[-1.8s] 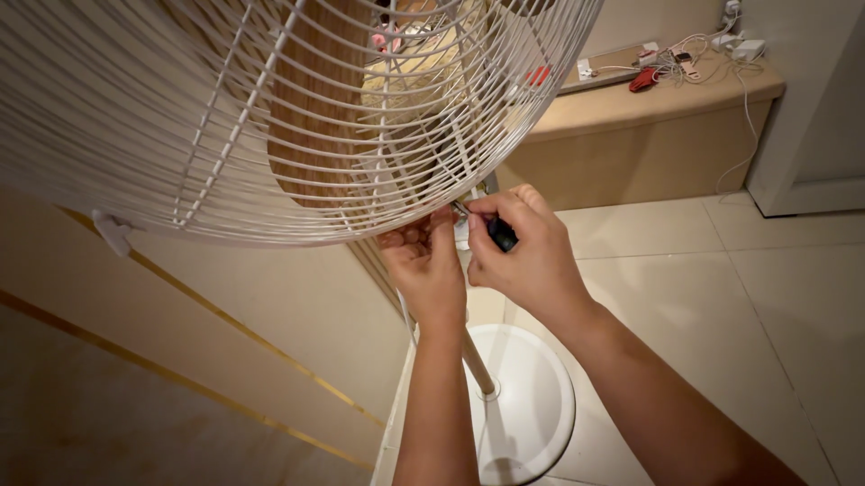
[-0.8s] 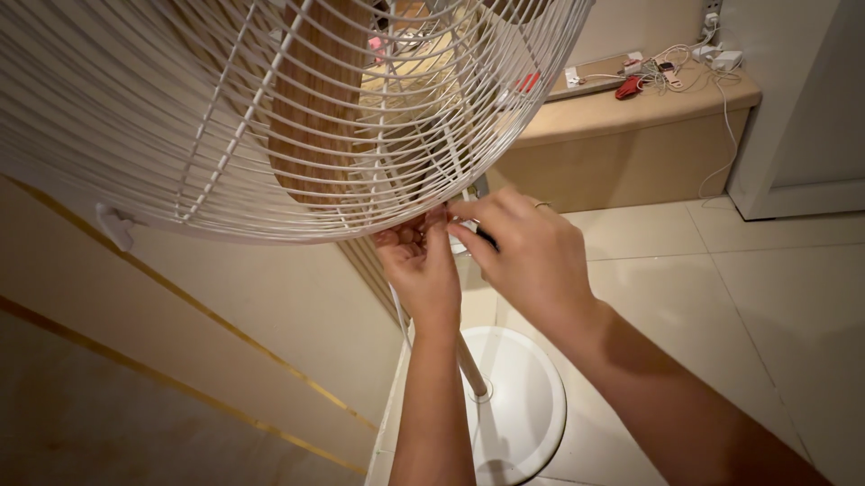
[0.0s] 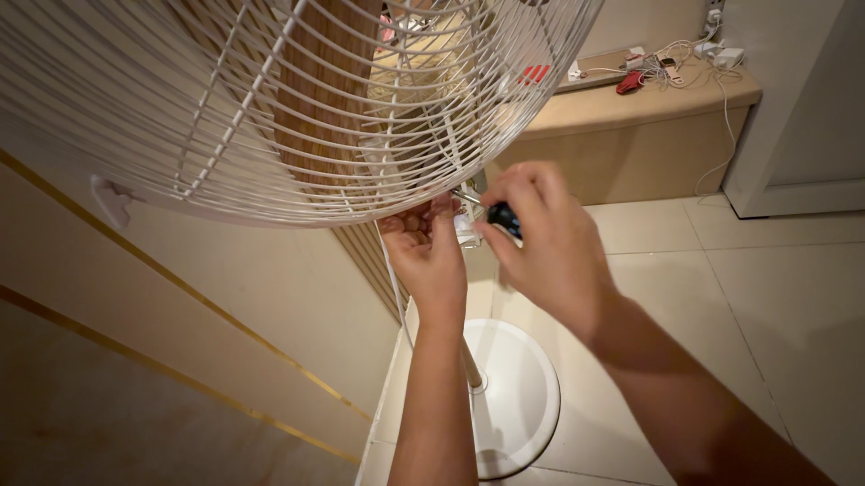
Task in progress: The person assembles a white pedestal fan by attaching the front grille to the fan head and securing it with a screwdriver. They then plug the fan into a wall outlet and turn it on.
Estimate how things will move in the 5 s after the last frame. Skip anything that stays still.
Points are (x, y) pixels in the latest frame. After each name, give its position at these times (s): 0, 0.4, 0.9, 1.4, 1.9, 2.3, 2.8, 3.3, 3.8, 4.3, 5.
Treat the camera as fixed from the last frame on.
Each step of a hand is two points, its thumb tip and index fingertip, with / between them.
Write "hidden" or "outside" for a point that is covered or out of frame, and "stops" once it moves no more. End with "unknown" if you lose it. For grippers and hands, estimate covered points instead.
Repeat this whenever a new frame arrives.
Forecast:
black and blue screwdriver: (499, 213) (501, 208) (504, 216) (500, 222) (501, 222) (507, 217) (502, 217) (506, 216) (503, 215) (498, 218) (514, 262)
left hand: (445, 201)/(414, 185) (443, 203)/(412, 185) (441, 205)/(413, 184) (445, 206)/(415, 184) (446, 202)/(418, 184) (446, 202)/(428, 188) (446, 202)/(437, 191) (446, 197)/(443, 186) (447, 191)/(444, 183) (445, 195)/(442, 186) (465, 231)/(455, 211)
right hand: (479, 227)/(494, 200) (507, 221)/(509, 199) (490, 219)/(513, 203) (480, 236)/(509, 214) (481, 235)/(502, 209) (491, 233)/(508, 206) (484, 232)/(499, 206) (484, 220)/(501, 194) (484, 223)/(504, 201) (486, 220)/(504, 198) (490, 273)/(478, 226)

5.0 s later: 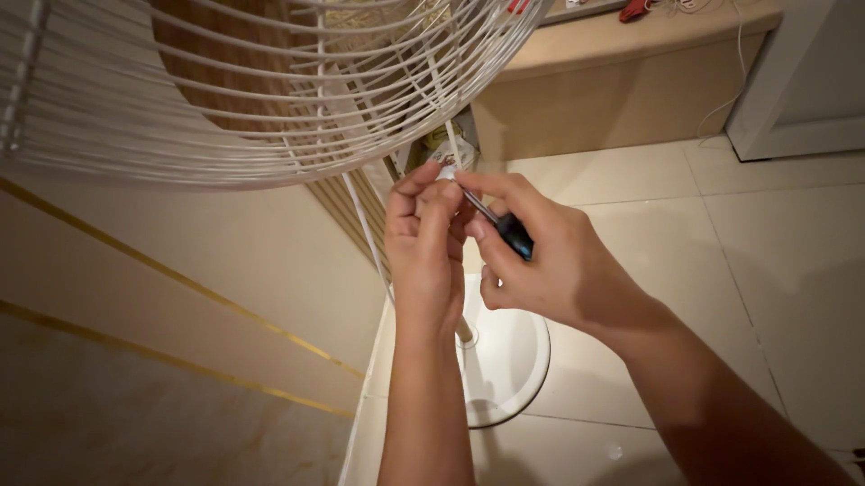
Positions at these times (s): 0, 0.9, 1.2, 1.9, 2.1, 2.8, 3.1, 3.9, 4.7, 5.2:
black and blue screwdriver: (503, 225) (507, 239) (495, 223) (458, 194) (455, 189) (464, 167) (469, 155) (476, 164) stops
left hand: (447, 192)/(436, 168) (395, 171)/(391, 156) (395, 160)/(390, 157) (399, 153)/(388, 152) (403, 151)/(391, 150) (400, 148)/(391, 146) (401, 155)/(391, 154) (400, 156)/(389, 157) (400, 157)/(382, 157) (394, 160)/(379, 159)
right hand: (476, 238)/(462, 185) (498, 201)/(482, 187) (483, 191)/(471, 180) (443, 154)/(438, 147) (440, 152)/(437, 149) (437, 141)/(466, 151) (430, 166)/(455, 148) (469, 187)/(461, 148) (478, 192)/(488, 148) (480, 218)/(496, 141)

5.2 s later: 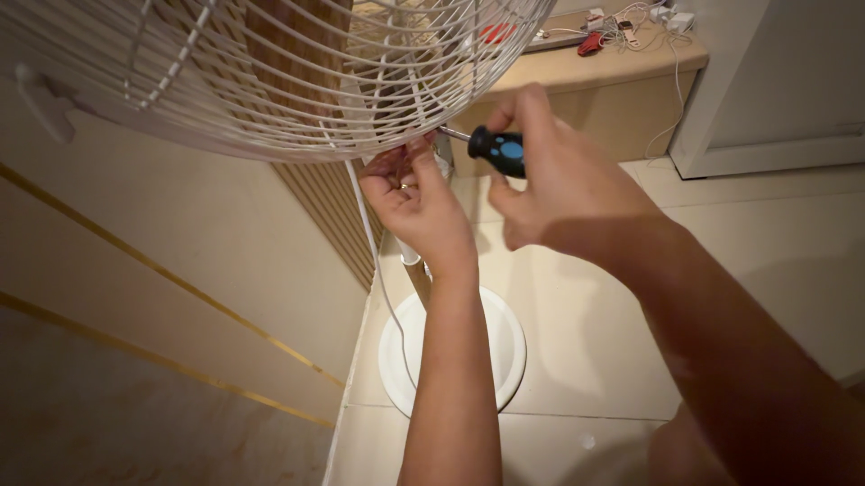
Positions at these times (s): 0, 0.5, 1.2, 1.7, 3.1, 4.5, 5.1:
black and blue screwdriver: (488, 146) (472, 145) (483, 149) (489, 151) (484, 167) (493, 154) (484, 146)
right hand: (490, 188)/(505, 126) (483, 134)/(516, 122) (492, 139)/(516, 145) (477, 146)/(523, 145) (479, 201)/(498, 159) (493, 176)/(513, 141) (500, 136)/(494, 135)

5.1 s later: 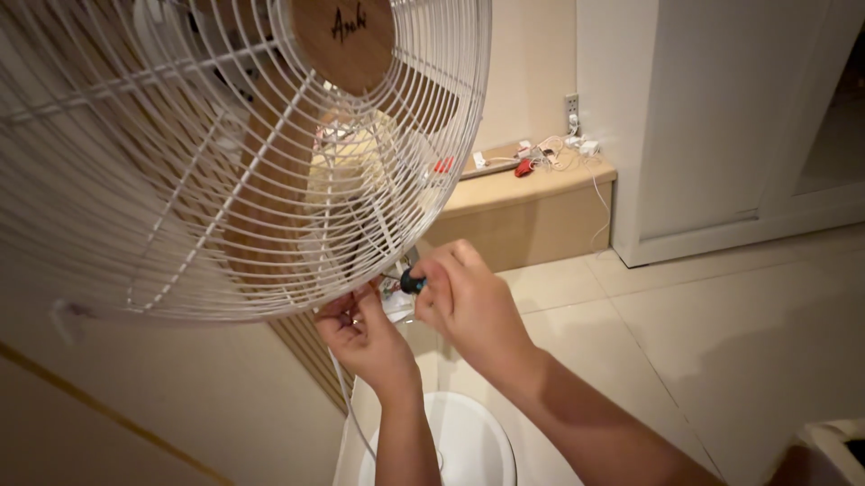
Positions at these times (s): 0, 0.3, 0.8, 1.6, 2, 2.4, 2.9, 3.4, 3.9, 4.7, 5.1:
black and blue screwdriver: (412, 282) (419, 285) (422, 293) (420, 300) (413, 293) (420, 290) (417, 295) (417, 293) (414, 301) (423, 291) (422, 290)
left hand: (360, 285)/(346, 283) (359, 286)/(344, 284) (360, 285)/(345, 281) (356, 287)/(344, 284) (358, 289)/(343, 284) (355, 289)/(342, 286) (353, 289)/(340, 283) (352, 291)/(337, 285) (353, 292)/(339, 288) (396, 292)/(346, 279) (396, 292)/(346, 279)
right hand: (424, 274)/(420, 272) (416, 301)/(428, 273) (420, 319)/(439, 285) (418, 325)/(433, 295) (415, 303)/(427, 278) (408, 306)/(433, 284) (417, 330)/(421, 292) (409, 308)/(449, 295) (410, 323)/(428, 296) (429, 327)/(440, 283) (428, 315)/(465, 307)

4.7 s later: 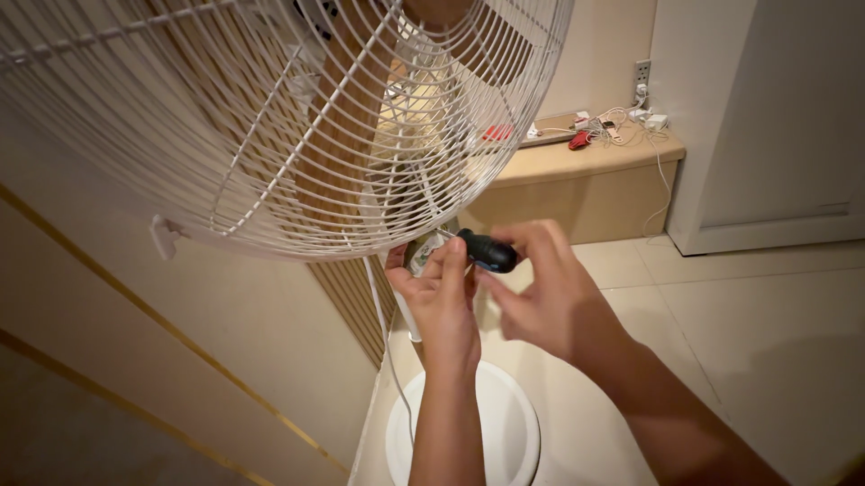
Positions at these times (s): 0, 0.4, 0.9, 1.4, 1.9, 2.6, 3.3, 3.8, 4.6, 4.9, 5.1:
black and blue screwdriver: (482, 250) (480, 249) (481, 248) (491, 243) (516, 243) (515, 279) (551, 286) outside hidden hidden hidden
left hand: (455, 248)/(405, 232) (455, 248)/(405, 232) (452, 247)/(401, 232) (436, 248)/(405, 236) (436, 233)/(435, 230) (441, 276)/(442, 273) (521, 288)/(519, 279) outside outside outside outside
right hand: (487, 285)/(500, 243) (485, 274)/(523, 270) (480, 278)/(505, 248) (515, 234)/(528, 251) (522, 249)/(540, 232) (516, 258)/(515, 260) (560, 315)/(561, 283) outside outside (758, 166)/(720, 177) (610, 163)/(591, 170)

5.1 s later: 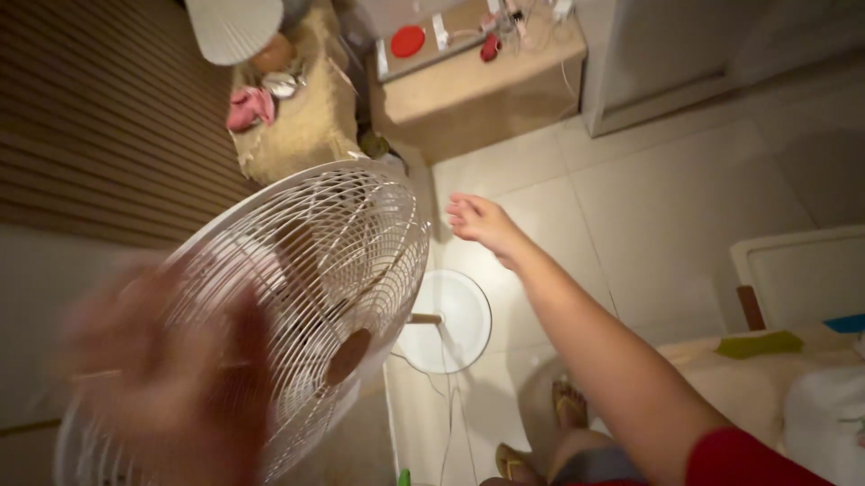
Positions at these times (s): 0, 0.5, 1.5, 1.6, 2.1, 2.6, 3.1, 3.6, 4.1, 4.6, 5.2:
left hand: (244, 311)/(244, 290) (171, 281)/(169, 274) (39, 416)/outside (47, 437)/(24, 396) outside/(65, 479) (321, 444)/(361, 401) (307, 461)/(368, 397) (285, 430)/(315, 387) (288, 410)/(303, 382) (276, 416)/(288, 386) (268, 418)/(276, 391)
right hand: (459, 210)/(454, 202) (437, 230)/(424, 227) (411, 144)/(390, 129) (388, 154)/(369, 138) (288, 282)/(252, 246) outside (301, 478)/(248, 382) (458, 232)/(422, 193) (396, 261)/(356, 225) (430, 202)/(392, 207) (428, 211)/(395, 216)

